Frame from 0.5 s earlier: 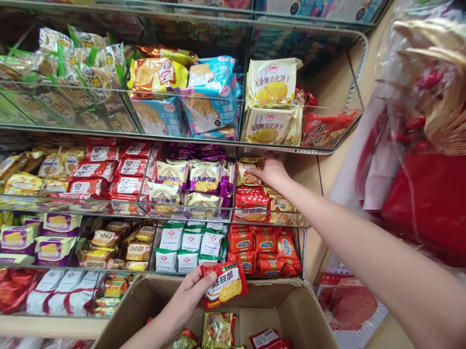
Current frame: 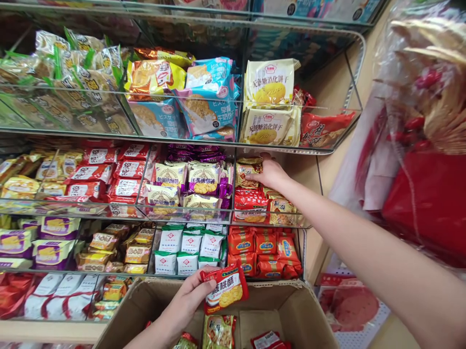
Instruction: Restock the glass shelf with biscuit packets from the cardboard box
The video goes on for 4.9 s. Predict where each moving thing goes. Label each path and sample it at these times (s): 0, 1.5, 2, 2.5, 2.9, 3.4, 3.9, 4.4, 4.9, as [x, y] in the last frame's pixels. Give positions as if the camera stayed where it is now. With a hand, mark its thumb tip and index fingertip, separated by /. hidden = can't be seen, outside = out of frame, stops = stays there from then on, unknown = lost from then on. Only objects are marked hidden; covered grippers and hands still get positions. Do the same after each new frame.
red walnut biscuit packet: [224, 289] [247, 178] [249, 179] [250, 179] [250, 179] [250, 179] [250, 179] hidden hidden
red walnut biscuit packet: hidden hidden [268, 344] outside [247, 340] [242, 311] [250, 305] [250, 179] [249, 181]
left hand: [218, 278]/[221, 271] [227, 323]/[232, 306] outside/[229, 344] outside outside/[236, 311] [234, 295]/[233, 285] [227, 298]/[229, 266] [224, 297]/[230, 278] unknown
right hand: [247, 176]/[259, 158] [247, 181]/[251, 169] [256, 175]/[261, 164] outside [262, 345]/[245, 335] [254, 301]/[253, 288] [267, 318]/[258, 277] [255, 182]/[258, 167] [253, 183]/[247, 167]

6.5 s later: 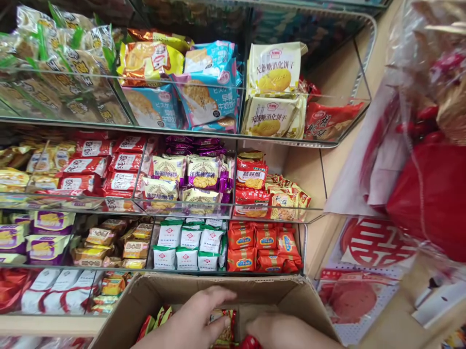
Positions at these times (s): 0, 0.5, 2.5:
red walnut biscuit packet: [250, 343] [244, 313] [251, 175]
left hand: [226, 320]/[237, 296] [246, 325]/[248, 311] unknown
right hand: outside [250, 333]/[243, 310] [256, 175]/[264, 164]

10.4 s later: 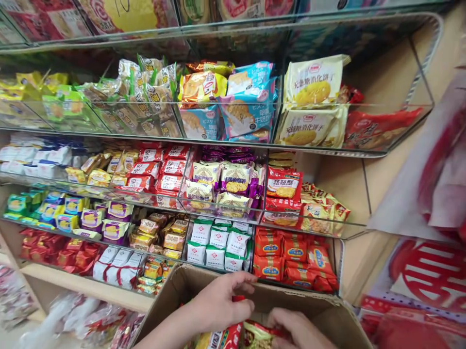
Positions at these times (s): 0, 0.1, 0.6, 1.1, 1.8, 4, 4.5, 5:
red walnut biscuit packet: [221, 338] [222, 342] [234, 340] [228, 335] [243, 333] hidden hidden [246, 316]
yellow biscuit packet with red edges: [258, 337] [267, 336] [274, 296] [278, 310] [309, 157] [281, 155] stops
left hand: [253, 310]/[258, 283] [259, 309]/[262, 290] [269, 286]/[272, 293] [271, 299]/[275, 312] [269, 311]/[274, 326] unknown
right hand: [280, 339]/[273, 335] [283, 322]/[279, 321] [283, 307]/[276, 290] [305, 337]/[286, 312] [313, 163]/[316, 158] [275, 152]/[279, 151] [275, 161]/[277, 159] [293, 161]/[291, 159]

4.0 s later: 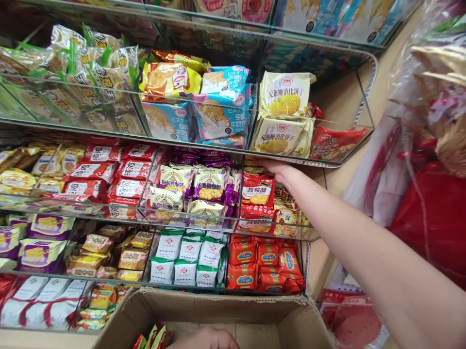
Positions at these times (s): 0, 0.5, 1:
right hand: [251, 160]/[255, 159] [251, 169]/[253, 166] [268, 170]/[266, 167]

